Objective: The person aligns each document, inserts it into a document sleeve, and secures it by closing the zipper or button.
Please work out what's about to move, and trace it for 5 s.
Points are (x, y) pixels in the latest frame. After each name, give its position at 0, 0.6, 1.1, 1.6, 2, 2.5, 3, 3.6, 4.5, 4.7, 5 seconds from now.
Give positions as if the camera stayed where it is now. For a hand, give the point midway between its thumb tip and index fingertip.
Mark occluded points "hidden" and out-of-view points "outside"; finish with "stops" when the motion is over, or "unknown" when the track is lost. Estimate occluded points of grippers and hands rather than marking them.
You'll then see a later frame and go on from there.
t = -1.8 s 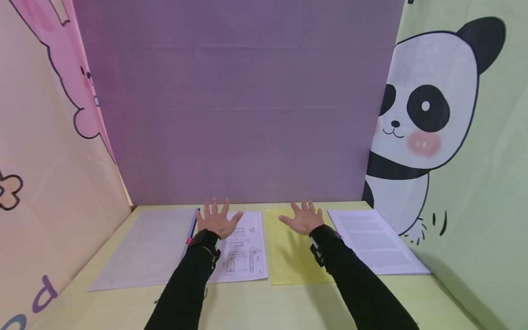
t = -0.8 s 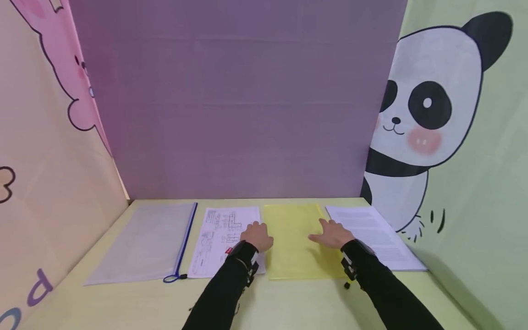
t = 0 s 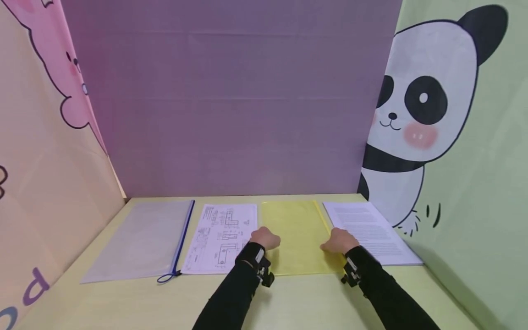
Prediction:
yellow zippered document sleeve: (297, 236) (293, 234) (273, 235) (258, 238) (255, 238) (252, 240) (250, 239) (252, 237) stops
left hand: (275, 242) (268, 227) (245, 232) (231, 249) (256, 256) (265, 256) (264, 256) (265, 254) (262, 263) stops
right hand: (329, 246) (321, 246) (300, 246) (288, 251) (286, 253) (282, 267) (288, 282) (275, 282) (265, 287) stops

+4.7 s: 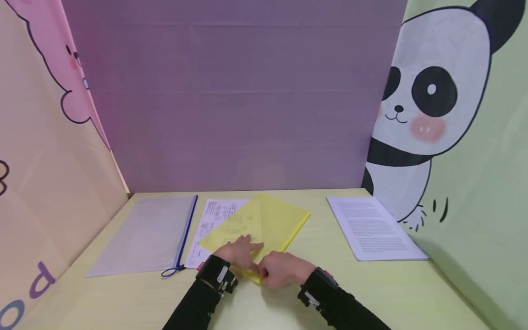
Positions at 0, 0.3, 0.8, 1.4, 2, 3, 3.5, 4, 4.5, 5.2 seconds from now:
right hand: (268, 283) (266, 282) (266, 280) (268, 279) (274, 273) (269, 273) (264, 278) (266, 275) (272, 267) (275, 265)

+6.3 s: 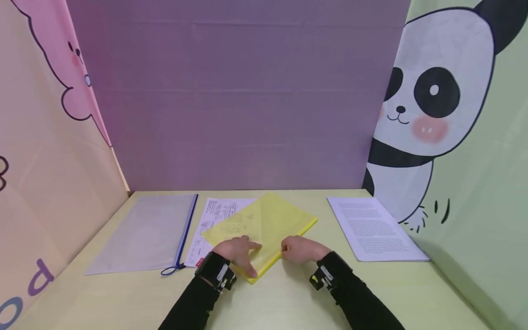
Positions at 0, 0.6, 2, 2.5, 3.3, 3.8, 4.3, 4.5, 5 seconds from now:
right hand: (283, 257) (282, 259) (276, 264) (279, 264) (287, 259) (288, 259) (293, 258) (295, 256) (297, 255)

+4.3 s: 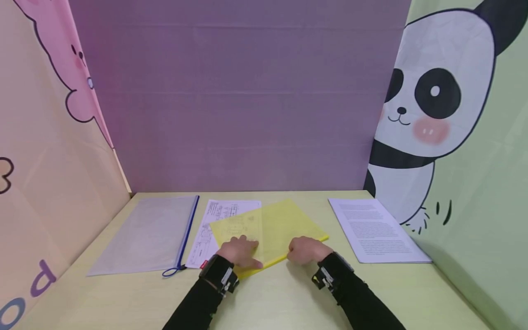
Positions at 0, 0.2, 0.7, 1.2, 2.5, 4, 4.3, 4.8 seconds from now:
right hand: (294, 259) (296, 258) (298, 257) (302, 254) (308, 252) (315, 250) stops

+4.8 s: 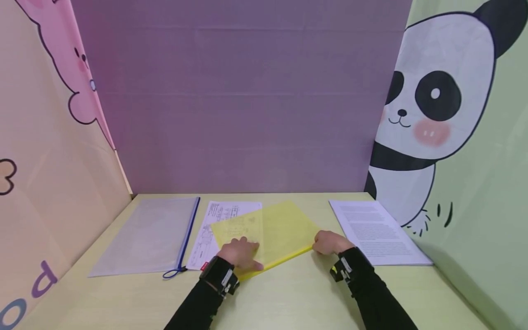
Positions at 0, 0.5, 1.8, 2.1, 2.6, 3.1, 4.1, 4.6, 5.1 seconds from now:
left hand: (263, 257) (262, 257) (263, 257) (262, 257) (262, 257) (263, 257) (263, 256) (253, 256) (248, 249)
right hand: (318, 250) (321, 248) (328, 245) (330, 244) (333, 242) (336, 241) (280, 256) (267, 267) (288, 268)

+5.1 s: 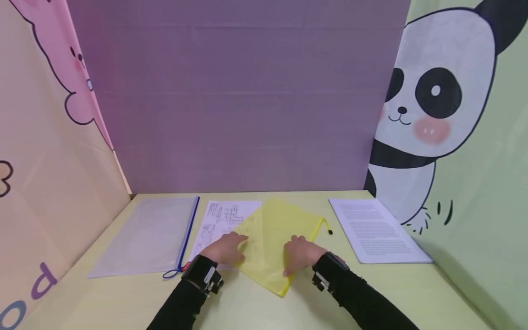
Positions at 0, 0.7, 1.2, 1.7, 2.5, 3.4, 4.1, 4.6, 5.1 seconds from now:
stack of white text pages: (375, 228) (375, 228) (375, 228) (374, 229) (361, 228) (360, 232) (355, 231) (355, 227) (348, 230)
left hand: (248, 249) (267, 260) stops
right hand: (288, 267) (287, 251) (299, 241) (369, 233) (380, 235) (383, 244) (380, 242) (381, 237) (375, 237)

